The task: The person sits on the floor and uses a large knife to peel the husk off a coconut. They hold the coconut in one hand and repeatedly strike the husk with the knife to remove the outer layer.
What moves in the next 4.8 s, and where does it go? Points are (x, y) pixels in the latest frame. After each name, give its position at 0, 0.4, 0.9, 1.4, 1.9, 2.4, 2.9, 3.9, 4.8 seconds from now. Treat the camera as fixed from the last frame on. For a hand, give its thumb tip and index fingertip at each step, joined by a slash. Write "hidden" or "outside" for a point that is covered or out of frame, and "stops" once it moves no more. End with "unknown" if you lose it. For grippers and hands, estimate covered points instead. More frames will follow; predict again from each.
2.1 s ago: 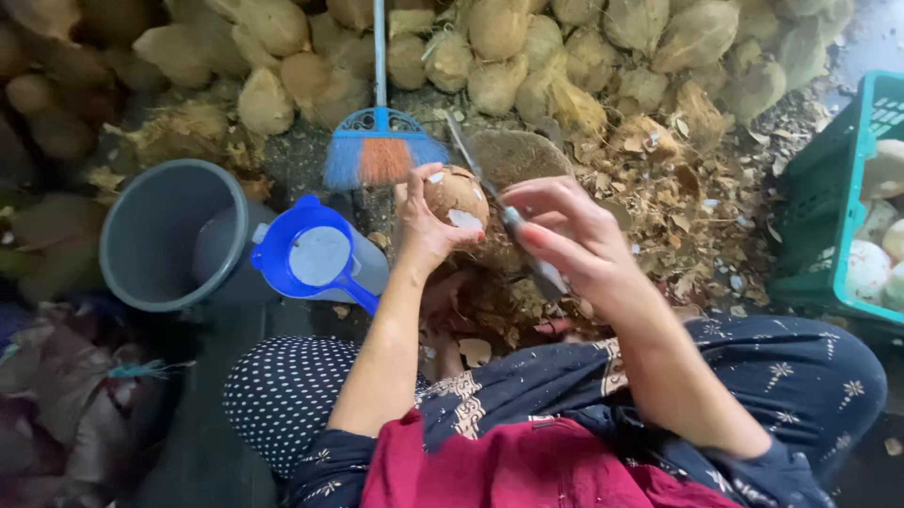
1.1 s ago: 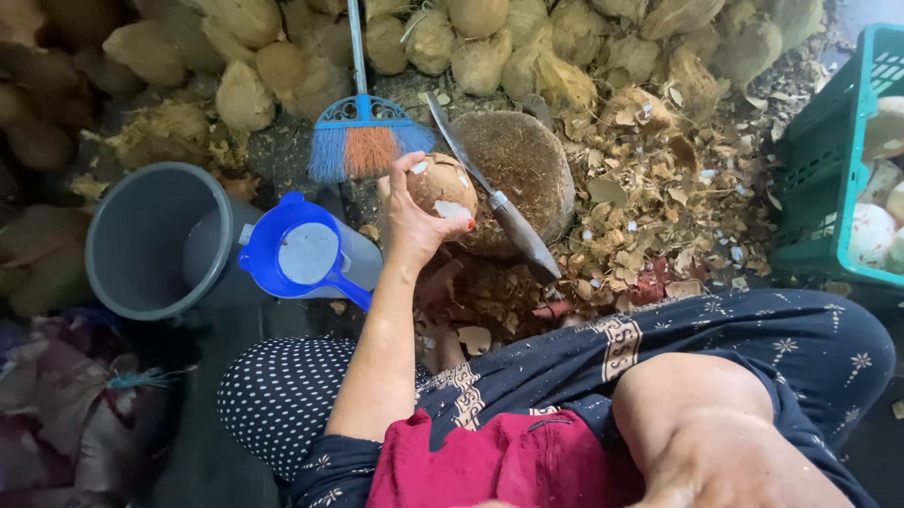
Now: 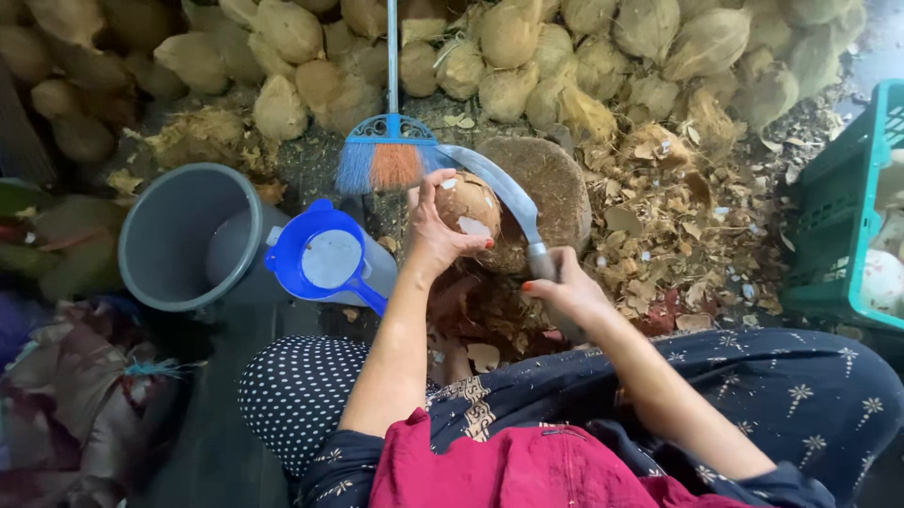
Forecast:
large curved knife: (524, 222) (528, 244) (523, 222) (514, 241) (506, 234) (512, 245) (532, 242) (525, 243) (496, 215)
left hand: (498, 245)/(450, 171) (497, 243)/(459, 174) (500, 242)/(459, 167) (495, 243)/(460, 173) (499, 236)/(451, 172) (508, 242)/(451, 174) (485, 240)/(461, 170) (482, 250)/(454, 167) (498, 237)/(471, 164)
right hand: (510, 291)/(538, 263) (536, 321)/(529, 302) (528, 291)/(541, 264) (517, 308)/(532, 291) (510, 300)/(518, 276) (515, 304)/(521, 283) (509, 276)/(532, 257) (526, 307)/(532, 296) (521, 281)/(534, 261)

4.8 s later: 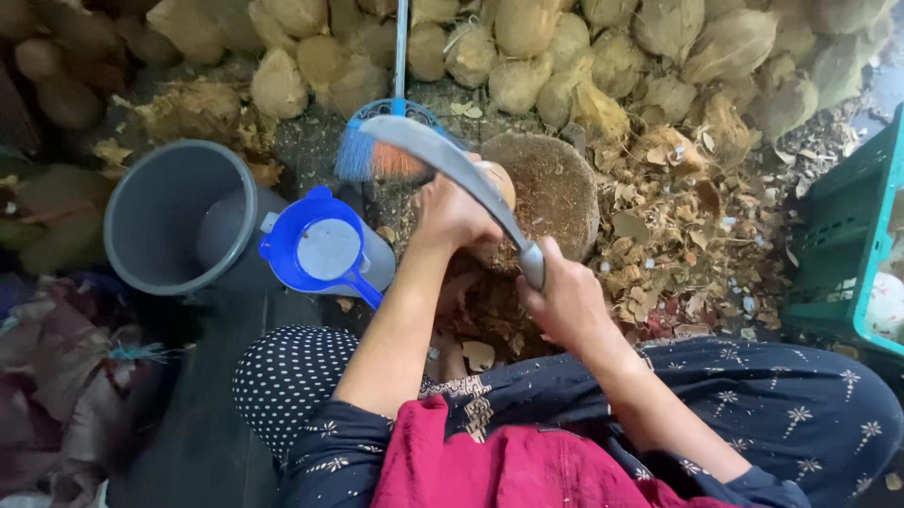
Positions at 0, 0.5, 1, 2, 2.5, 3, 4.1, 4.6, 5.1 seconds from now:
brown coconut with white patches: (482, 196) (489, 197) (493, 200) (495, 204) (507, 197) (500, 199) (493, 203) (478, 199) (486, 206)
large curved knife: (501, 214) (502, 221) (516, 226) (548, 235) (547, 229) (562, 228) (548, 237) (537, 242) (529, 227)
left hand: (502, 238)/(478, 159) (507, 239)/(481, 158) (506, 243)/(485, 174) (494, 259)/(478, 162) (530, 233)/(495, 160) (523, 239)/(489, 161) (501, 254)/(495, 162) (508, 232)/(456, 155) (516, 252)/(480, 165)
right hand: (523, 284)/(538, 264) (521, 299)/(536, 271) (519, 293)/(538, 270) (531, 298)/(537, 278) (540, 296)/(549, 276) (550, 292)/(558, 272) (533, 295)/(538, 282) (521, 299)/(529, 300) (521, 303)/(535, 281)

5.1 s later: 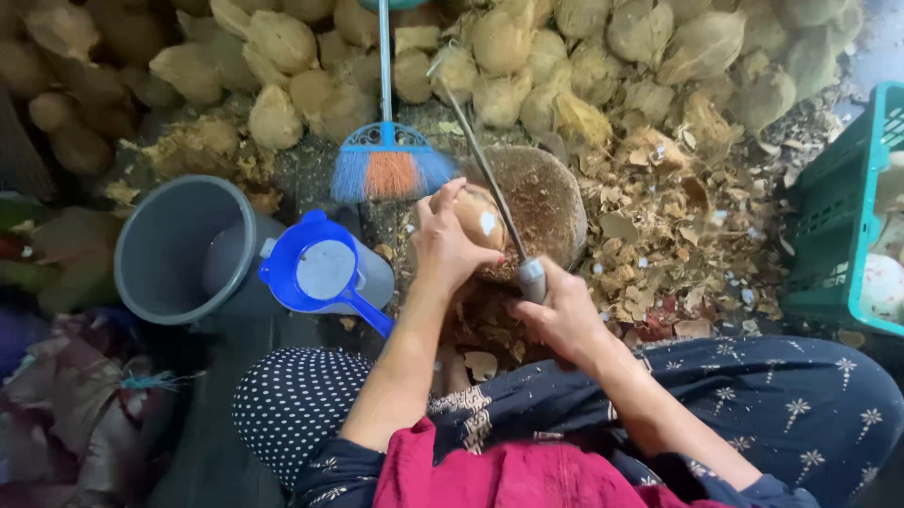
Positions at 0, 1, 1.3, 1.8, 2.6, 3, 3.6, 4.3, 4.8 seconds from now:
large curved knife: (514, 237) (528, 244) (524, 255) (512, 252) (544, 226) (525, 252) (512, 249) (555, 210) (536, 243)
left hand: (504, 262)/(463, 182) (511, 259)/(457, 191) (511, 256)/(452, 191) (496, 258)/(459, 187) (494, 262)/(474, 199) (493, 261)/(470, 202) (495, 268)/(457, 198) (487, 268)/(466, 193) (494, 264)/(442, 197)
right hand: (512, 311)/(524, 289) (516, 311)/(527, 300) (507, 308)/(520, 300) (515, 307)/(520, 284) (534, 311)/(538, 284) (517, 315)/(523, 306) (505, 314)/(513, 296) (516, 292)/(538, 286) (520, 306)/(530, 297)

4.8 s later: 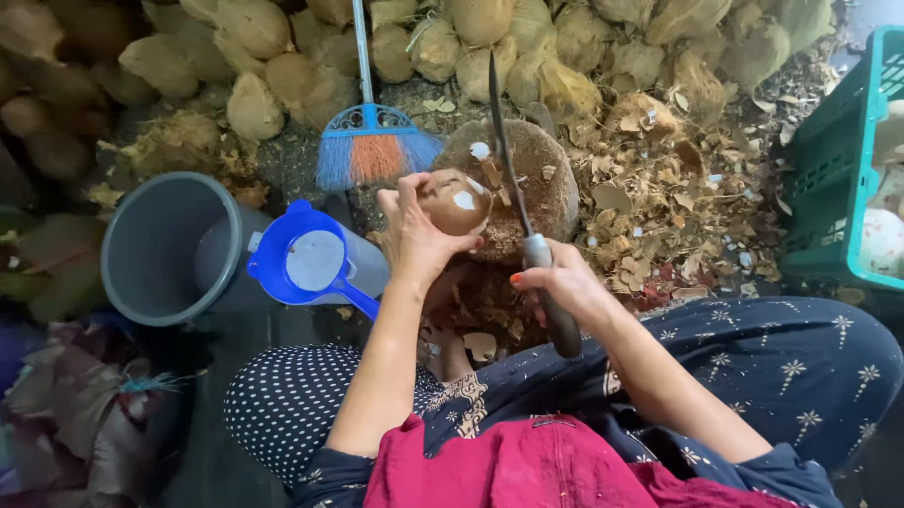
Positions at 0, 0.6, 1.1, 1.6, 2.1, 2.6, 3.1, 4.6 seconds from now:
large curved knife: (524, 219) (509, 230) (504, 234) (520, 199) (519, 207) (504, 232) (498, 230) (515, 232)
left hand: (483, 242)/(425, 177) (484, 243)/(450, 172) (471, 256)/(444, 174) (483, 249)/(452, 177) (476, 249)/(450, 174) (468, 257)/(440, 166) (476, 240)/(437, 164) (492, 242)/(438, 172)
right hand: (511, 284)/(521, 274) (498, 289)/(505, 281) (496, 292)/(506, 286) (512, 278)/(525, 257) (509, 284)/(519, 267) (501, 293)/(511, 284) (493, 282)/(501, 277) (511, 299)/(516, 288)

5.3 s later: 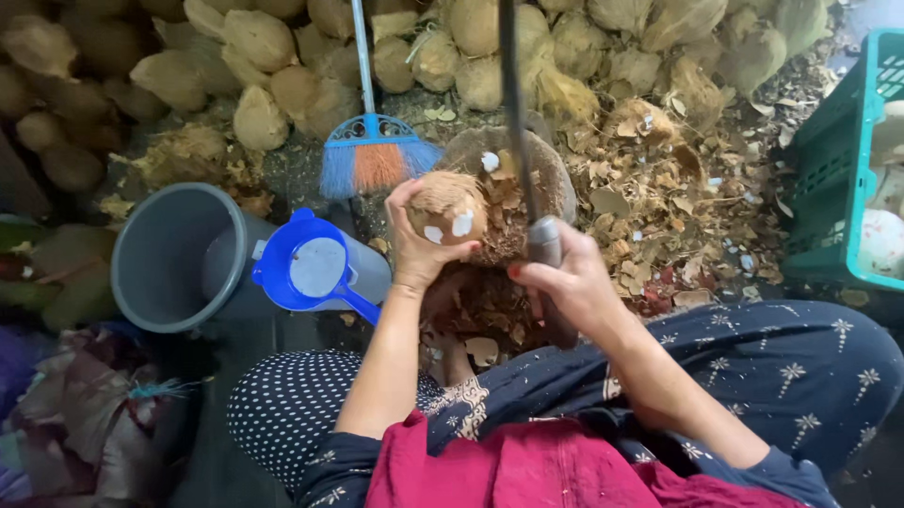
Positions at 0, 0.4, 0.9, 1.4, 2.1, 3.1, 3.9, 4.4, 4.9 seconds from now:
large curved knife: (530, 195) (498, 237) (494, 240) (522, 207) (505, 236) (501, 222) (491, 230) (510, 218) (508, 212)
left hand: (481, 245)/(419, 183) (475, 245)/(415, 176) (473, 244)/(410, 177) (485, 241)/(426, 178) (483, 245)/(444, 167) (481, 248)/(447, 167) (479, 251)/(449, 172) (482, 240)/(442, 165) (481, 237)/(436, 163)
right hand: (515, 271)/(525, 255) (492, 294)/(502, 293) (490, 288)/(498, 291) (494, 271)/(511, 268) (502, 301)/(511, 290) (496, 293)/(505, 278) (495, 293)/(504, 281) (511, 288)/(519, 275) (496, 294)/(510, 282)

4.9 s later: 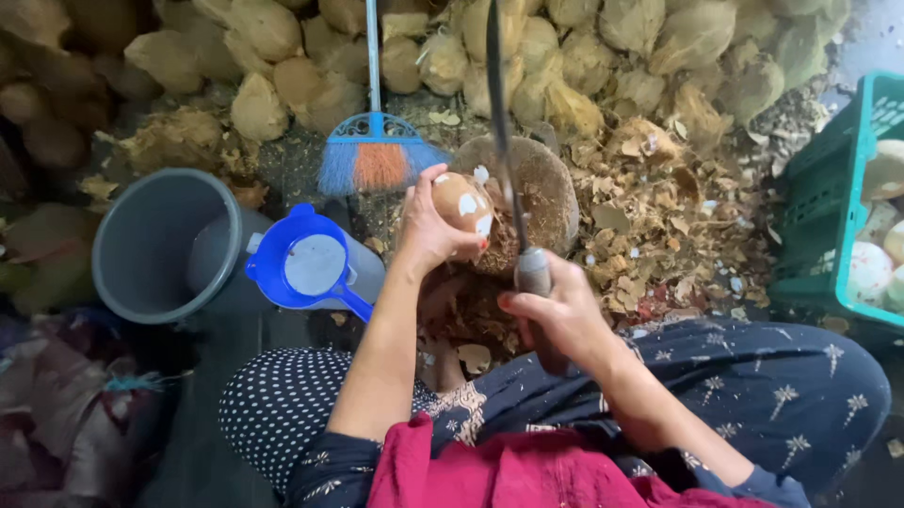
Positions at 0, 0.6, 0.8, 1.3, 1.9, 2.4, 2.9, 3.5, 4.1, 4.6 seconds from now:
brown coconut with white patches: (459, 206) (458, 205) (456, 204) (454, 209) (472, 203) (477, 206) (481, 222) (478, 224) (476, 214) (476, 215)
large curved knife: (518, 223) (554, 216) (503, 250) (547, 226) (533, 231) (523, 230) (535, 248) (540, 252) (532, 254) (518, 249)
left hand: (486, 246)/(445, 168) (485, 237)/(433, 168) (489, 247)/(439, 168) (480, 245)/(431, 176) (500, 247)/(462, 165) (495, 252)/(474, 170) (504, 252)/(489, 196) (492, 257)/(481, 193) (500, 252)/(476, 177) (497, 252)/(473, 177)
right hand: (502, 305)/(516, 293) (504, 277)/(526, 283) (490, 306)/(501, 306) (504, 275)/(522, 279) (508, 285)/(530, 278) (507, 288)/(528, 284) (520, 306)/(533, 308) (524, 307)/(533, 307) (518, 311)/(527, 305) (502, 305)/(512, 302)

